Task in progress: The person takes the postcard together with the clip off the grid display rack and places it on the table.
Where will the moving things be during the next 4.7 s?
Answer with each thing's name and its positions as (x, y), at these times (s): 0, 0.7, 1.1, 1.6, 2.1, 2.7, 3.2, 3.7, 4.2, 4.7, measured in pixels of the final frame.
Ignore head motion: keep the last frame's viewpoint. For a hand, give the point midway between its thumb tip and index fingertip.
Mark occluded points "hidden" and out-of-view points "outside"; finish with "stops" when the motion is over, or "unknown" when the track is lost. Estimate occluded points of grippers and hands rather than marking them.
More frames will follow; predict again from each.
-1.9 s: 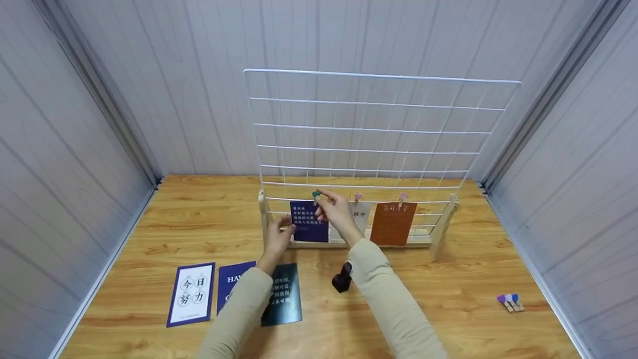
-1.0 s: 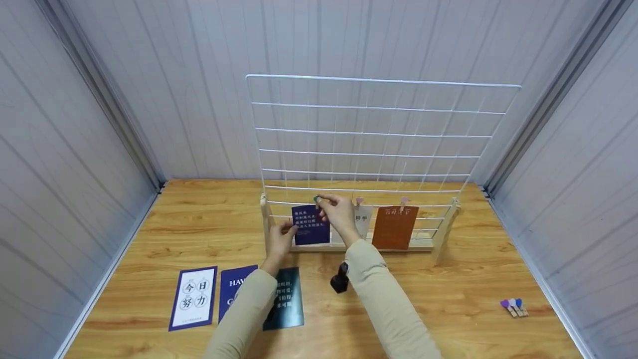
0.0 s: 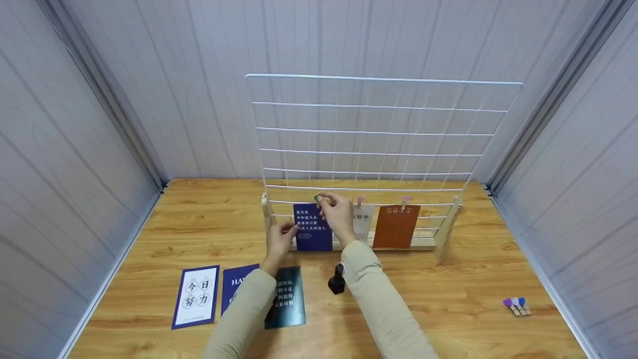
blue postcard with white Chinese text: (313, 227) (314, 229) (314, 230) (314, 238) (321, 248) (327, 260) (329, 268) (330, 276) (331, 286) (330, 294)
green heart wooden clip: (318, 200) (318, 199) (318, 200) (323, 205) (336, 215) (362, 227) (381, 238) (396, 246) (414, 256) (438, 265)
left hand: (294, 224) (295, 226) (295, 228) (295, 236) (302, 246) (308, 256) (308, 264) (309, 272) (311, 279) (310, 287)
right hand: (315, 194) (315, 193) (316, 194) (321, 199) (334, 208) (359, 221) (378, 230) (393, 240) (412, 250) (437, 259)

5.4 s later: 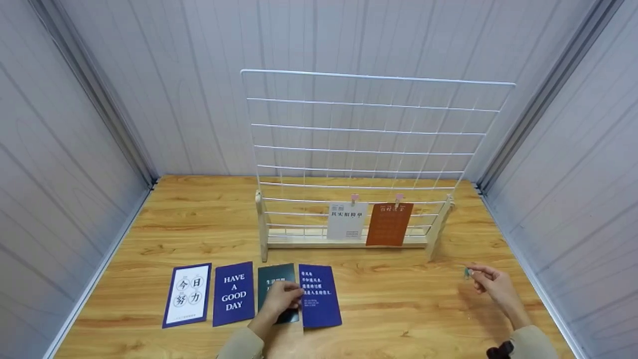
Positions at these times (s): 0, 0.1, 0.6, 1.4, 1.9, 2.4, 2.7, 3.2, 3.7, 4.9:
green heart wooden clip: (468, 273) (471, 276) (485, 296) hidden hidden hidden (488, 301) stops
left hand: (300, 289) (300, 288) (300, 288) (296, 285) (298, 270) (303, 260) (313, 254) (316, 250) (324, 245) (330, 232)
right hand: (465, 268) (468, 270) (481, 290) (479, 294) (471, 271) (446, 254) (434, 247) (408, 248) (387, 240) (368, 218)

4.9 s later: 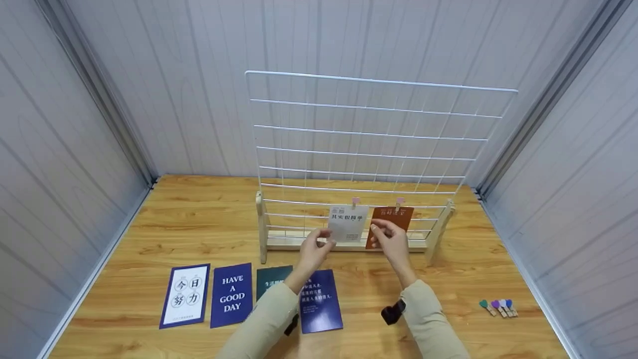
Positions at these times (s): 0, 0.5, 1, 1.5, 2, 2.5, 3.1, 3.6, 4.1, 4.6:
white postcard with dark Chinese text: (348, 224) (348, 224) (348, 224) (346, 223) (348, 227) (348, 226) (347, 226) (347, 228) (348, 233) (347, 238)
left hand: (330, 234) (328, 222) (327, 217) (327, 215) (328, 216) (328, 215) (328, 214) (329, 214) (330, 219) (329, 224)
right hand: (368, 222) (365, 212) (363, 206) (355, 198) (353, 196) (350, 196) (350, 196) (351, 192) (355, 193) (356, 200)

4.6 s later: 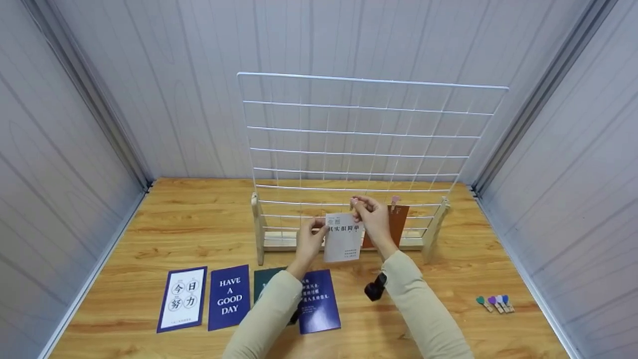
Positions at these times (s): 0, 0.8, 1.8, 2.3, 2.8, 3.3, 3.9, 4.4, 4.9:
white postcard with dark Chinese text: (343, 237) (346, 252) (355, 279) (359, 286) (358, 296) stops
pink heart wooden clip: (353, 204) (361, 219) (374, 238) (385, 248) (405, 260) (435, 278) (466, 297) (472, 299) (472, 299)
left hand: (325, 224) (327, 238) (335, 262) (339, 268) (337, 277) (337, 279) (334, 281) (334, 278) (334, 268)
right hand: (352, 199) (357, 212) (370, 231) (384, 242) (401, 255) (433, 272) (463, 292) (469, 295) (469, 294)

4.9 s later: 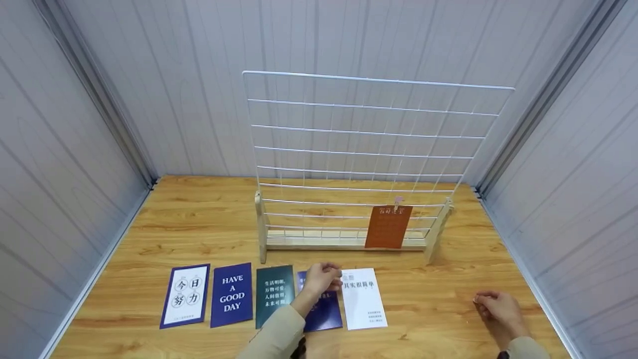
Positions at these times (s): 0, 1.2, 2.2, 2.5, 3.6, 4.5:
left hand: (337, 268) (341, 251) (353, 241) (358, 238) (363, 229) (366, 217)
right hand: (472, 296) (451, 258) (425, 239) (420, 233) (405, 211) (396, 194)

